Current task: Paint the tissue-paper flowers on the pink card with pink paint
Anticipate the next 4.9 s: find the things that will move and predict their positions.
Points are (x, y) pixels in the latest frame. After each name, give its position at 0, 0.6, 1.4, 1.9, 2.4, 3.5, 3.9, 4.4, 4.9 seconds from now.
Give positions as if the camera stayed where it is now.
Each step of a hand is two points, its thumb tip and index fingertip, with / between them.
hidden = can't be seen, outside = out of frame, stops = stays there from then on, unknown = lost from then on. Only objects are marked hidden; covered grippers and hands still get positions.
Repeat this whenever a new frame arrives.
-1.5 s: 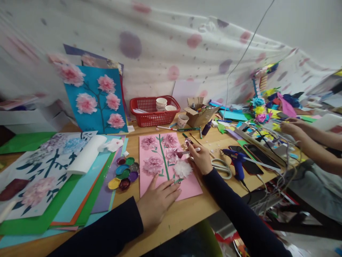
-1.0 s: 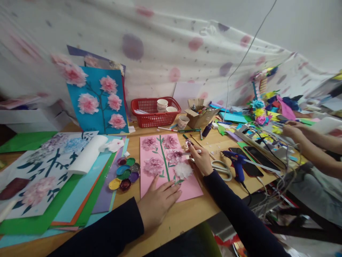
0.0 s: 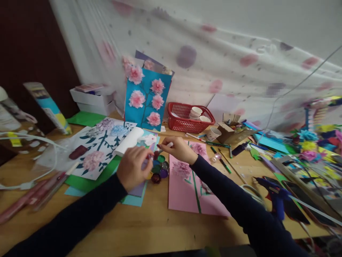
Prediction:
white-handled makeup brush: (163, 149) (157, 154) (209, 146) (203, 154) (201, 157) (221, 171) (236, 172) (223, 169) (226, 165)
left hand: (151, 159)/(152, 160) (144, 155)/(142, 157) (181, 184)/(185, 181) (200, 192)/(200, 188) (199, 191)/(200, 186) (196, 190)/(201, 186) stops
right hand: (158, 145)/(163, 150) (160, 153)/(157, 153) (206, 142)/(209, 147) (201, 150)/(204, 156) (199, 152)/(202, 158) (218, 171)/(217, 173) (237, 164)/(240, 173) (226, 162)/(224, 168) (230, 162)/(224, 165)

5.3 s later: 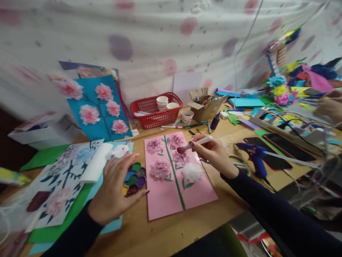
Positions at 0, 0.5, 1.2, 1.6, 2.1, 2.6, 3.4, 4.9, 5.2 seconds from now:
white-handled makeup brush: (194, 144) (122, 159) (124, 156) (125, 157) (166, 137) (199, 152) (200, 157) (182, 173) (190, 169)
left hand: (144, 185)/(139, 158) (130, 203)/(114, 163) (131, 198)/(113, 161) (130, 198)/(114, 161) (129, 196)/(114, 163) (183, 188)/(193, 180) (181, 190)/(189, 180) (185, 215)/(180, 194) (183, 211)/(180, 194)
right hand: (193, 142)/(192, 145) (119, 163)/(124, 165) (120, 160)/(125, 162) (120, 158)/(128, 161) (160, 137)/(162, 139) (194, 141)/(194, 151) (196, 149)/(195, 159) (183, 166)/(188, 179) (185, 163)/(192, 175)

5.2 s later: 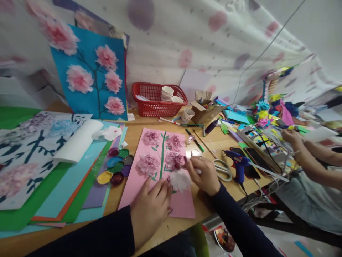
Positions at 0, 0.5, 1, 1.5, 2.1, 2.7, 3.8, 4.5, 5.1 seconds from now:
white-handled makeup brush: (189, 166) (180, 157) (179, 152) (183, 148) (181, 157) (196, 160) (192, 147) (191, 150) (194, 151)
right hand: (186, 160)/(189, 172) (176, 150)/(182, 162) (173, 143)/(174, 154) (178, 143)/(177, 155) (176, 145)/(176, 157) (189, 145)/(190, 161) (189, 136)/(188, 149) (190, 140)/(188, 152) (191, 143)/(190, 155)

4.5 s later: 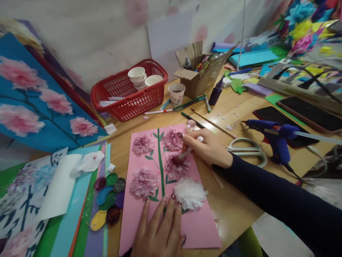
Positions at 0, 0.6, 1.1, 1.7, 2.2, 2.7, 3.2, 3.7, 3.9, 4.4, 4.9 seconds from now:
white-handled makeup brush: (188, 151) (192, 153) (193, 157) (197, 162) (194, 151) (180, 176) (95, 204) (82, 186) (83, 185) (85, 183) (77, 189)
left hand: (181, 230)/(180, 209) (181, 229)/(180, 209) (181, 227)/(181, 206) (190, 232)/(184, 202) (197, 231)/(189, 201) (198, 232)/(189, 204) (71, 244)/(71, 224) (82, 212)/(85, 199) (84, 211)/(85, 199) (84, 211)/(86, 198) (81, 214)/(85, 199)
right hand: (181, 138)/(185, 154) (183, 145)/(188, 160) (186, 149)/(191, 165) (189, 150)/(198, 168) (187, 141)/(191, 154) (166, 166)/(183, 175) (61, 205)/(103, 198) (66, 190)/(86, 191) (69, 188)/(87, 189) (71, 184)/(88, 188) (65, 184)/(80, 189)

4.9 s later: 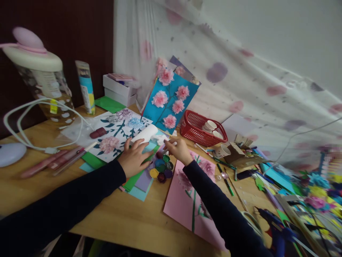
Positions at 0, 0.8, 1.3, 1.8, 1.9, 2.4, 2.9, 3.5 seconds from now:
white-handled makeup brush: (167, 148) (264, 195) (231, 197) (212, 188) (218, 191) (218, 182) (223, 192) (221, 194)
left hand: (149, 160)/(153, 155) (192, 219)/(203, 223) (190, 221)/(206, 224) (198, 227)/(208, 224) (197, 227)/(206, 223) (196, 227)/(205, 222) (195, 226)/(206, 222) (191, 222)/(206, 222)
right hand: (166, 142)/(167, 150) (272, 184)/(254, 190) (223, 186)/(219, 197) (210, 181)/(207, 190) (212, 183)/(211, 195) (213, 173)/(213, 183) (212, 180)/(213, 194) (217, 187)/(215, 197)

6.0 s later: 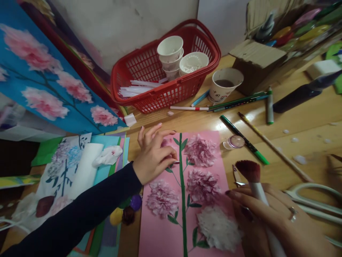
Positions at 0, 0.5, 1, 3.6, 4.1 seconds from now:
white-handled makeup brush: (262, 203) (325, 223) (337, 235) hidden (105, 189)
left hand: (174, 155)/(173, 159) (140, 135)/(119, 132) unknown
right hand: (242, 209)/(229, 197) (281, 207)/(268, 202) (296, 220)/(287, 214) unknown

